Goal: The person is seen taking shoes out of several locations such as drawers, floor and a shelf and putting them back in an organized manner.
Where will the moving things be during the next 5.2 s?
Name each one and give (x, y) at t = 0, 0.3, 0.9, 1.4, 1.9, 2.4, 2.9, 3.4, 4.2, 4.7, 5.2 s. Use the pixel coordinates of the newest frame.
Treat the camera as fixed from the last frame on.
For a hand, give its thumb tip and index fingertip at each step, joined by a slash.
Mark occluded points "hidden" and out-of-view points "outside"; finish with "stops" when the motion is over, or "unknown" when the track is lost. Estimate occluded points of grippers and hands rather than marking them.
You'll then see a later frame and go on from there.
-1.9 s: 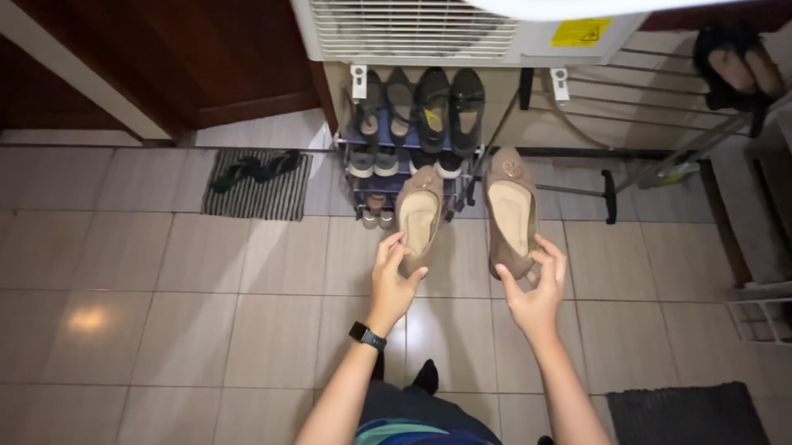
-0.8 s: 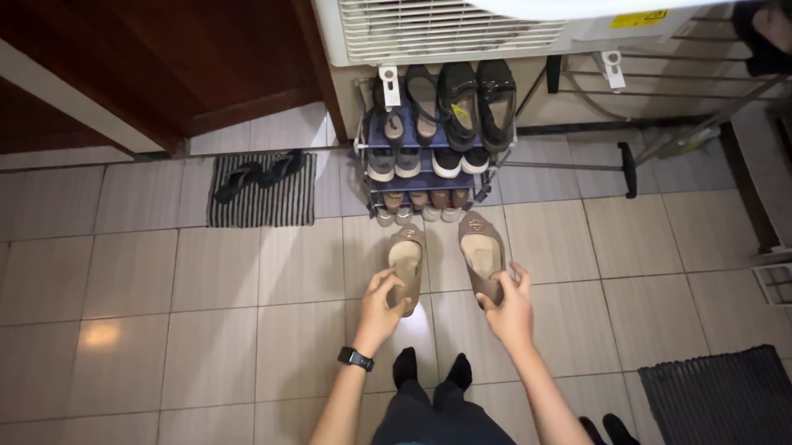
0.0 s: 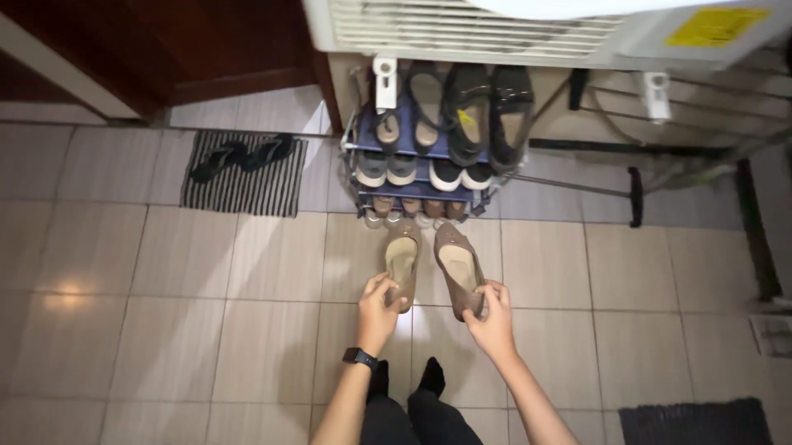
beige flat shoe: (401, 262) (371, 241) (365, 227) (369, 235) (385, 218) (425, 202) (423, 153) (418, 86) (411, 76) stops
beige flat shoe: (459, 268) (427, 246) (410, 239) (415, 244) (443, 228) (488, 207) (472, 173) (460, 106) (443, 82) stops
left hand: (404, 300)/(395, 287) (381, 276)/(373, 267) (375, 263)/(368, 256) (377, 274)/(369, 267) (391, 274)/(382, 266) (417, 260)/(412, 253) (417, 216)/(418, 206) (414, 146)/(419, 132) (410, 115)/(409, 101) (411, 117)/(403, 101) (409, 123)/(404, 99)
right hand: (468, 310)/(478, 291) (433, 284)/(442, 270) (414, 276)/(422, 265) (418, 284)/(426, 274) (446, 286)/(457, 276) (485, 272)/(500, 260) (473, 235)/(485, 222) (459, 158)/(473, 146) (440, 112)/(454, 97) (437, 114)/(449, 93) (429, 119)/(445, 96)

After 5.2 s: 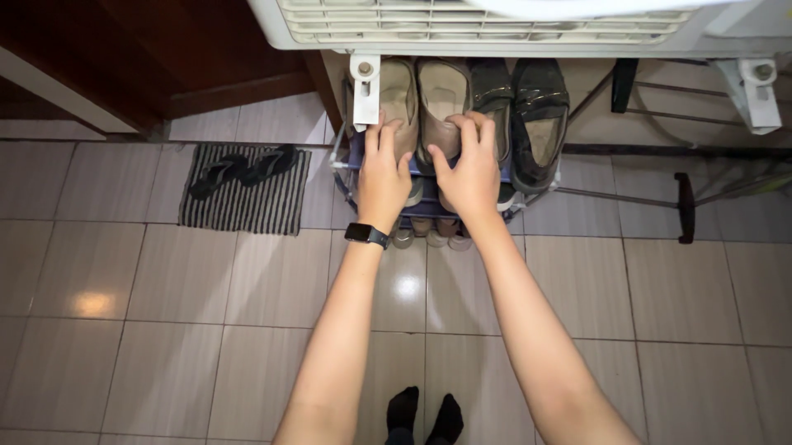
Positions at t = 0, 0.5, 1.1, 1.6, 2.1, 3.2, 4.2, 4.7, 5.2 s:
left hand: (406, 154)/(399, 124) (419, 162)/(390, 109) (470, 254)/(444, 204) (497, 298)/(475, 244) (462, 324)/(443, 271) (440, 201)/(420, 147) unknown
right hand: (432, 150)/(452, 120) (455, 162)/(502, 113) (570, 242)/(628, 197) (692, 307)/(745, 257) (719, 324)/(753, 273) outside unknown

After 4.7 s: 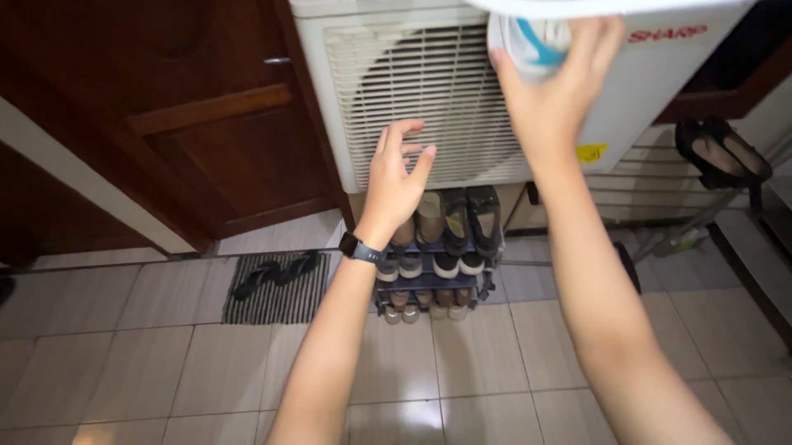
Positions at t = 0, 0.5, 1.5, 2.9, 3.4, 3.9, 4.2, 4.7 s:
white and blue sneaker: (532, 43) (542, 226) (485, 316) (472, 283) (474, 287) (482, 278) stops
left hand: (434, 150)/(422, 125) (495, 293)/(491, 274) (486, 354)/(481, 355) (472, 307)/(464, 286) (473, 302)/(464, 283) (481, 314)/(467, 295) (489, 311)/(472, 289) (483, 242)/(462, 213)
right hand: (504, 63)/(563, 19) (526, 306)/(567, 306) (493, 373)/(495, 354) (472, 298)/(475, 289) (472, 293)/(477, 280) (479, 301)/(494, 282) (496, 289)/(513, 270) (523, 176)/(544, 150)

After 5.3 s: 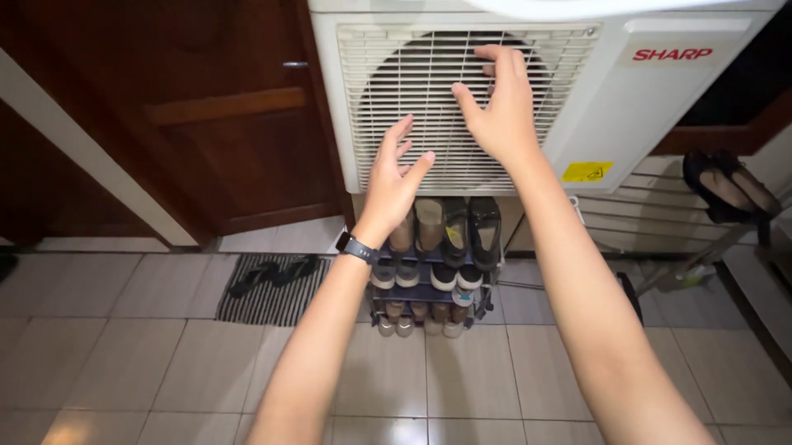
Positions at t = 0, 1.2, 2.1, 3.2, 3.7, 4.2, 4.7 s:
white and blue sneaker: hidden outside (499, 151) (545, 344) (469, 349) (458, 325) (449, 311)
left hand: (431, 156)/(408, 117) (399, 70)/(376, 31) (490, 222)/(471, 201) (532, 382)/(517, 367) (468, 376)/(459, 373) (446, 358)/(441, 344) (446, 336)/(440, 316)
right hand: (457, 88)/(477, 52) (391, 35)/outside (492, 258)/(512, 232) (540, 408)/(555, 390) (478, 398)/(486, 380) (461, 355)/(468, 343) (450, 322)/(456, 312)

